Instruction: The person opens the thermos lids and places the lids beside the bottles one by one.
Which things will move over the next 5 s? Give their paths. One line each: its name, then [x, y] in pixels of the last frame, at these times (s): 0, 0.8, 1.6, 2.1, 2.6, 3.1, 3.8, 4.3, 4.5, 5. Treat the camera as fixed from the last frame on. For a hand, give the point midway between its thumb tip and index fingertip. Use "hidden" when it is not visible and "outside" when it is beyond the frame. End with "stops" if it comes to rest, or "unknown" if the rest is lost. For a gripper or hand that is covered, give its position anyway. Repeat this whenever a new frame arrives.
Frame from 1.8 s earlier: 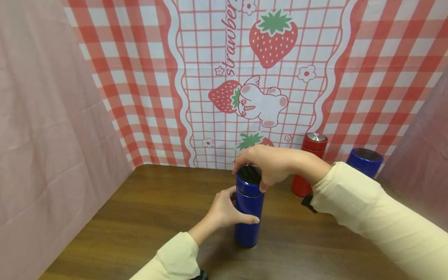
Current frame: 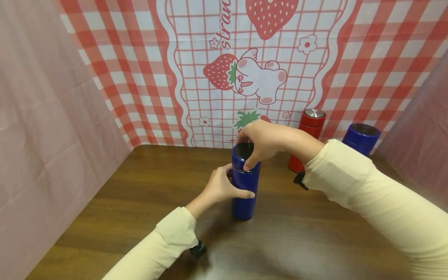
blue thermos lid with black top: [243, 156] [245, 157] [244, 156] [245, 155] [246, 156] [247, 156] [246, 157] [246, 153] [249, 147] [273, 137]
right hand: [245, 158] [248, 158] [246, 156] [247, 156] [247, 155] [247, 155] [251, 155] [252, 152] [254, 147] [277, 135]

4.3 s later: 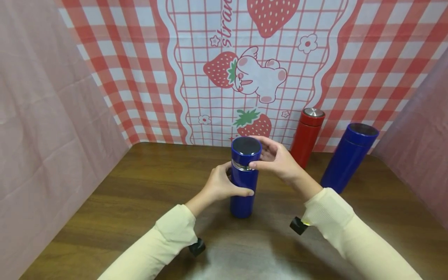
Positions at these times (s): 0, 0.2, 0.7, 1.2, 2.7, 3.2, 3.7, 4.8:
blue thermos bottle: [243, 192] [243, 191] [244, 190] [244, 189] [196, 179] [184, 174] [182, 175] [177, 171]
blue thermos lid with black top: [246, 151] [249, 145] [273, 135] [278, 146] [293, 186] [308, 203] [318, 209] [328, 210]
left hand: [252, 179] [252, 179] [252, 179] [252, 180] [203, 167] [190, 164] [188, 164] [183, 161]
right hand: [252, 151] [254, 145] [277, 134] [282, 144] [294, 184] [307, 203] [316, 208] [326, 210]

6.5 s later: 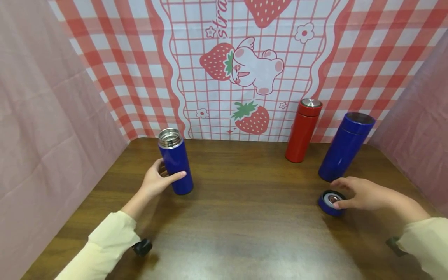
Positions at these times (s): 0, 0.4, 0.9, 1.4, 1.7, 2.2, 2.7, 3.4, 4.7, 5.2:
blue thermos bottle: [342, 155] [342, 155] [342, 155] [342, 155] [342, 155] [342, 155] [342, 155] [340, 155] [320, 160] [299, 168]
blue thermos lid with black top: [358, 123] [358, 123] [358, 123] [358, 123] [358, 123] [358, 123] [358, 123] [356, 123] [332, 127] [310, 132]
left hand: [181, 165] [179, 168] [177, 178] [189, 192] [198, 198] [211, 206] [227, 193] [228, 169] [237, 161] [242, 166]
right hand: [336, 195] [340, 189] [341, 174] [343, 158] [349, 145] [349, 128] [361, 116] [358, 119] [331, 124] [307, 130]

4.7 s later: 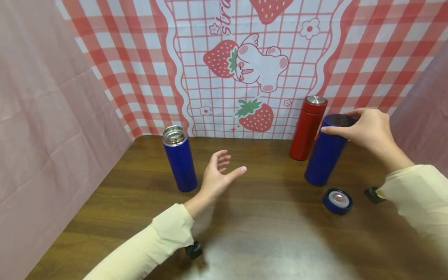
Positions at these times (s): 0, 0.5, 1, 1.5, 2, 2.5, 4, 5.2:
blue thermos bottle: [325, 159] [303, 166] [283, 170] [266, 173] [255, 179] [251, 184] stops
blue thermos lid with black top: [337, 125] [315, 129] [291, 133] [271, 137] [259, 143] [254, 148] stops
left hand: [240, 159] [245, 164] [253, 169] [255, 170] [259, 169] stops
right hand: [337, 122] [312, 128] [289, 132] [269, 136] [260, 142] [254, 146] [254, 152] [252, 154]

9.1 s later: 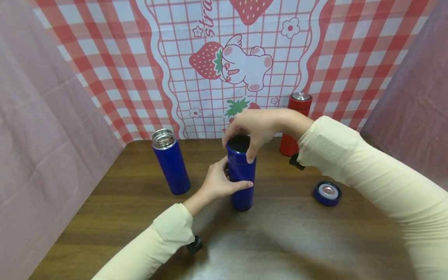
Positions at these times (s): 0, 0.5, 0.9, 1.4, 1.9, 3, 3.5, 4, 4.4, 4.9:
right hand: [239, 154] [237, 152] [239, 147] [239, 146] [240, 146] [239, 150] [238, 151] [233, 145] [241, 151] [239, 148]

